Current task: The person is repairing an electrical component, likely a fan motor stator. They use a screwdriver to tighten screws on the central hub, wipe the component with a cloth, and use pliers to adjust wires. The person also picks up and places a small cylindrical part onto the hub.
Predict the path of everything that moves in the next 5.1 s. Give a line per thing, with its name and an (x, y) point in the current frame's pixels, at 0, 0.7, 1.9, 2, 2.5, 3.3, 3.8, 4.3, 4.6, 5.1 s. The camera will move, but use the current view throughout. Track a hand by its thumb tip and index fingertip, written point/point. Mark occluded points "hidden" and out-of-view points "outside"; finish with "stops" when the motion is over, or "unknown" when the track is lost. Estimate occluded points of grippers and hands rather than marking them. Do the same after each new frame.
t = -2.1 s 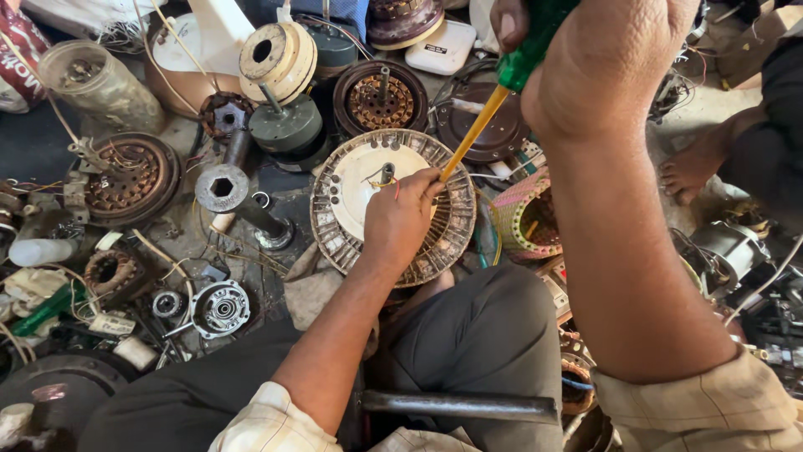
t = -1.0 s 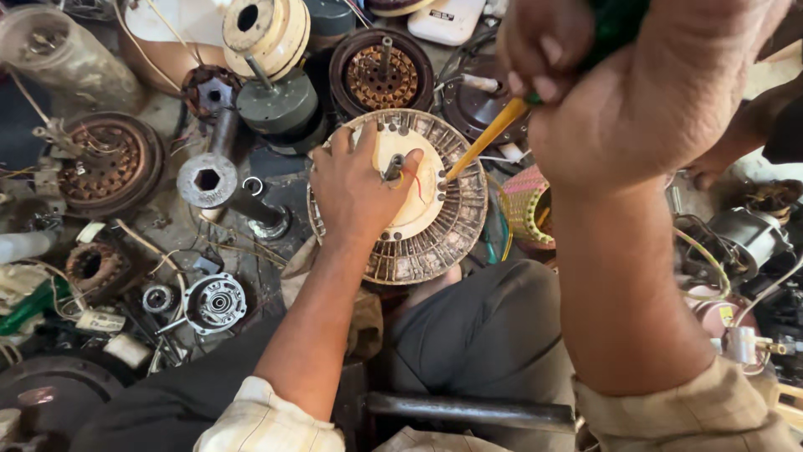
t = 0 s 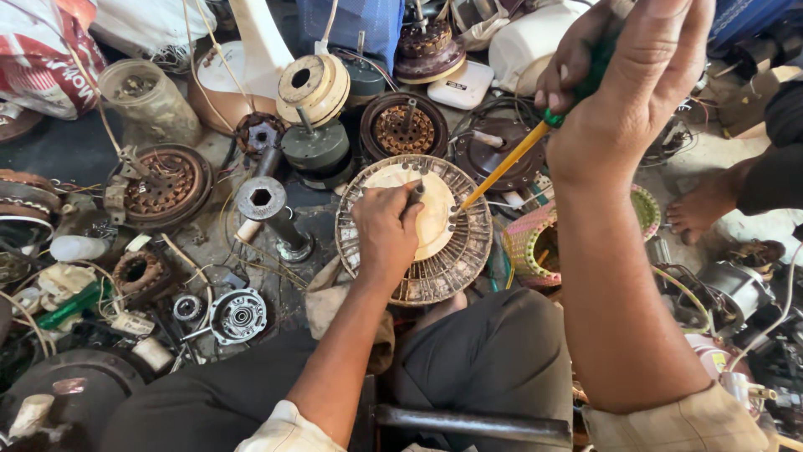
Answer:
long screwdriver with green handle and yellow shaft: (537, 133) (527, 129) (538, 102) (537, 103) (532, 130) (534, 155) (531, 161) (508, 120) (522, 126) (560, 139)
left hand: (422, 208)/(414, 190) (425, 217)/(361, 193) (429, 193)/(383, 152) (428, 191)/(391, 155) (428, 190)/(398, 158) (429, 191)/(398, 158) (429, 192)/(398, 157) (428, 189)/(398, 156) (426, 189)/(398, 156) (427, 206)/(422, 167)
right hand: (662, 21)/(619, 9) (647, 22)/(607, 15) (676, 17)/(652, 17) (681, 15)/(649, 19) (696, 65)/(642, 55) (701, 123)/(623, 110) (693, 152)/(617, 134) (647, 62)/(574, 97) (635, 60)/(588, 62) (728, 43)/(645, 25)

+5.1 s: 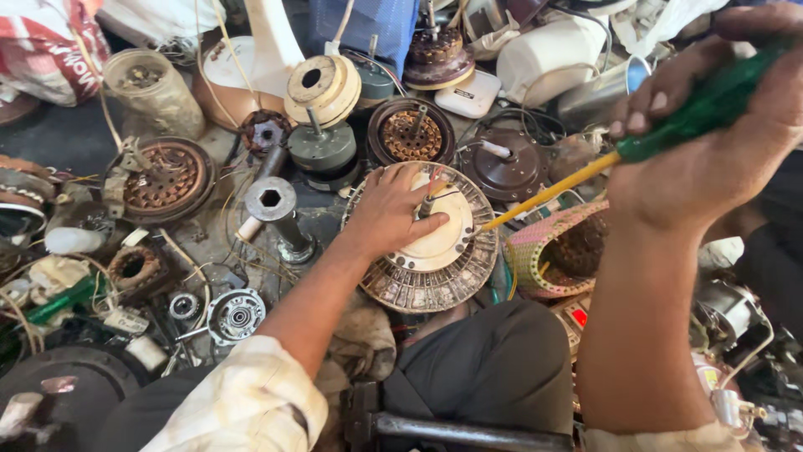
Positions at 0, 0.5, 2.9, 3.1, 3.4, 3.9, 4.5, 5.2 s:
long screwdriver with green handle and yellow shaft: (605, 162) (602, 131) hidden (498, 110) (526, 97) (531, 93) (513, 83) (440, 95)
round cream fan motor with ribbed rim: (423, 236) (420, 231) (411, 222) (411, 227) (415, 237) (418, 236) (416, 236) (411, 232)
left hand: (443, 217)/(440, 177) (441, 211)/(417, 203) (433, 204)/(438, 166) (435, 200)/(440, 162) (444, 212)/(422, 194) (426, 211)/(427, 191) (408, 231)/(352, 194) (408, 229)/(372, 184)
right hand: (795, 81)/(702, 56) (755, 69)/(698, 49) unknown

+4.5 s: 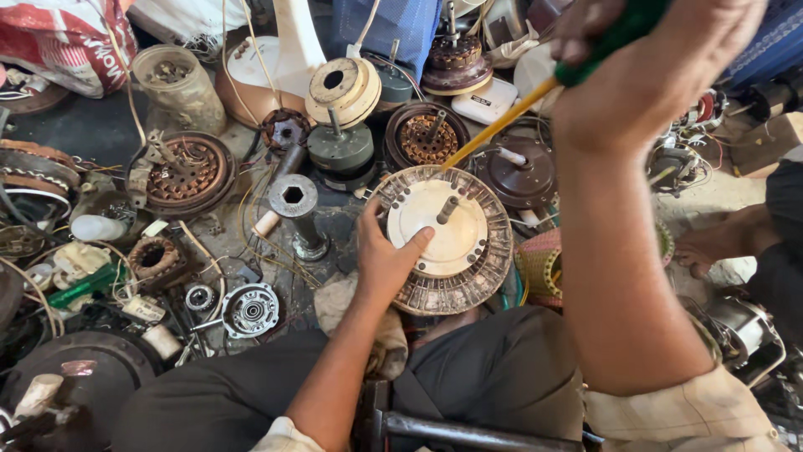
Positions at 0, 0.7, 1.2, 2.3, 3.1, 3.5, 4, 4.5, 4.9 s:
long screwdriver with green handle and yellow shaft: (540, 92) (452, 99) (446, 103) outside (441, 367) (426, 364) stops
round cream fan motor with ribbed rim: (437, 239) (433, 236) (433, 234) (430, 270) (436, 255) (436, 259) (418, 247) (399, 236) (403, 252)
left hand: (429, 233)/(375, 195) (428, 232)/(394, 185) (442, 235)/(397, 188) (459, 245)/(433, 223) (459, 225)/(442, 210) (403, 343)/(392, 308) (162, 246)/(170, 240) (190, 217)/(197, 216) (186, 234)/(186, 229)
right hand: outside outside/(492, 9) outside/(492, 63) outside (445, 353)/(441, 327) (456, 237)/(469, 203) (443, 223)/(446, 204) (420, 213)/(424, 197) (412, 242)/(418, 216)

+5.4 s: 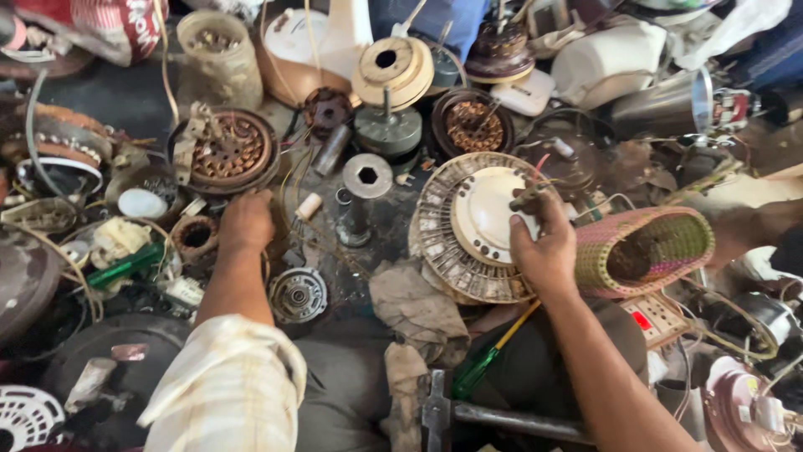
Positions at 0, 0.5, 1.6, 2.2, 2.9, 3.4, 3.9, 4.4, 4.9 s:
round cream fan motor with ribbed rim: (487, 226) (510, 241) stops
small metal shaft clamp: (315, 241) (424, 278) (521, 214) (522, 204) (528, 204) (513, 248) (523, 203) (524, 204) (543, 206)
left hand: (270, 199)/(277, 188) (434, 306)/(456, 275) (540, 229)/(535, 205) (540, 215)/(543, 188) (540, 213)/(547, 190) (547, 263)/(542, 237) (536, 218)/(539, 181) (544, 215)/(553, 184) (556, 233)/(563, 196)
right hand: (516, 218)/(524, 194) (553, 296)/(546, 276) (550, 232)/(574, 214) (548, 219)/(571, 204) (548, 221)/(579, 200) (553, 249)/(554, 239) (549, 219)/(573, 205) (549, 217)/(570, 203) (565, 224)/(575, 228)

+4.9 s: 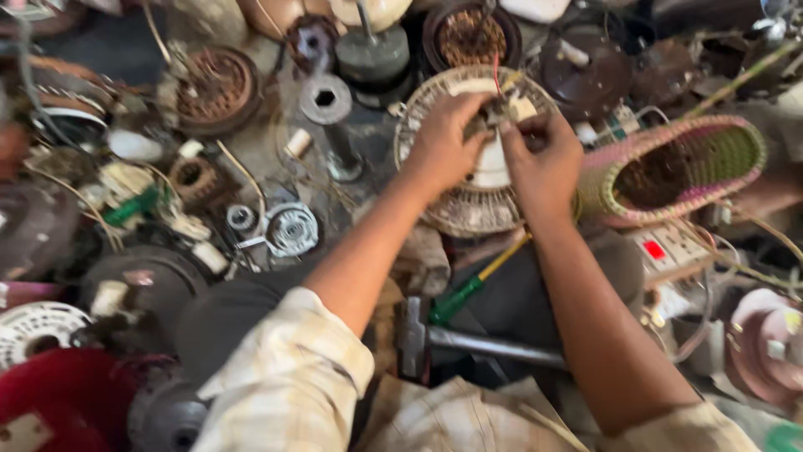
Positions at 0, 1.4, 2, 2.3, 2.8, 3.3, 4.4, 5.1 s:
small metal shaft clamp: (499, 110) (498, 119) (485, 127) stops
hammer with steel pipe handle: (474, 344) (500, 364) (455, 382) (383, 399) (350, 382) (304, 379) (145, 238) (527, 409)
dirty beige cloth rag: (417, 266) (440, 339) (394, 353) (376, 358) (373, 361) (382, 361) (302, 288) (375, 337)
red-handled pliers: hidden (414, 291) (391, 302) (379, 308) (358, 318) (380, 348) (435, 275) (429, 252)
left hand: (493, 132)/(495, 89) (453, 407)/(441, 386) (420, 401)/(442, 310) (383, 393)/(402, 306) (395, 386)/(402, 336) (396, 373)/(394, 365) (252, 272)/(228, 241) (457, 421)/(466, 387)
right hand: (507, 124)/(521, 128) (515, 127)/(516, 133) (769, 340)/(742, 333) (569, 337)/(547, 329) (547, 334)/(523, 327) (588, 326)/(556, 327) (446, 322)/(446, 304) (447, 308)/(436, 282)

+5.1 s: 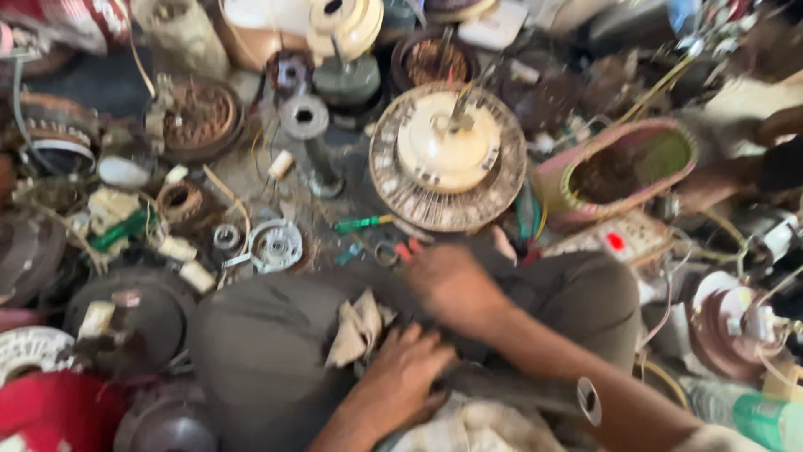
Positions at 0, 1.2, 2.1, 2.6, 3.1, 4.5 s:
round cream fan motor with ribbed rim: (447, 158) (460, 151) (456, 152) (455, 152) (432, 151) (429, 150)
small metal shaft clamp: (452, 123) (452, 123) (460, 116) (462, 112) (437, 111) (437, 108)
dirty beige cloth rag: (359, 330) (419, 323) stops
red-handled pliers: (408, 251) (423, 238) (418, 251) (416, 258) stops
small yellow-handled screwdriver: hidden hidden hidden (516, 193) (520, 192) (456, 156)
left hand: (440, 397)/(446, 363) (452, 144)/(431, 85) (467, 127)/(456, 106) (467, 124)/(457, 99) (438, 123)/(431, 101) (434, 121)/(428, 99)
right hand: (424, 292)/(413, 268) (409, 267)/(409, 268) (421, 263)/(425, 260) (528, 216)/(512, 197) (509, 192)/(507, 171) (450, 161)/(455, 140)

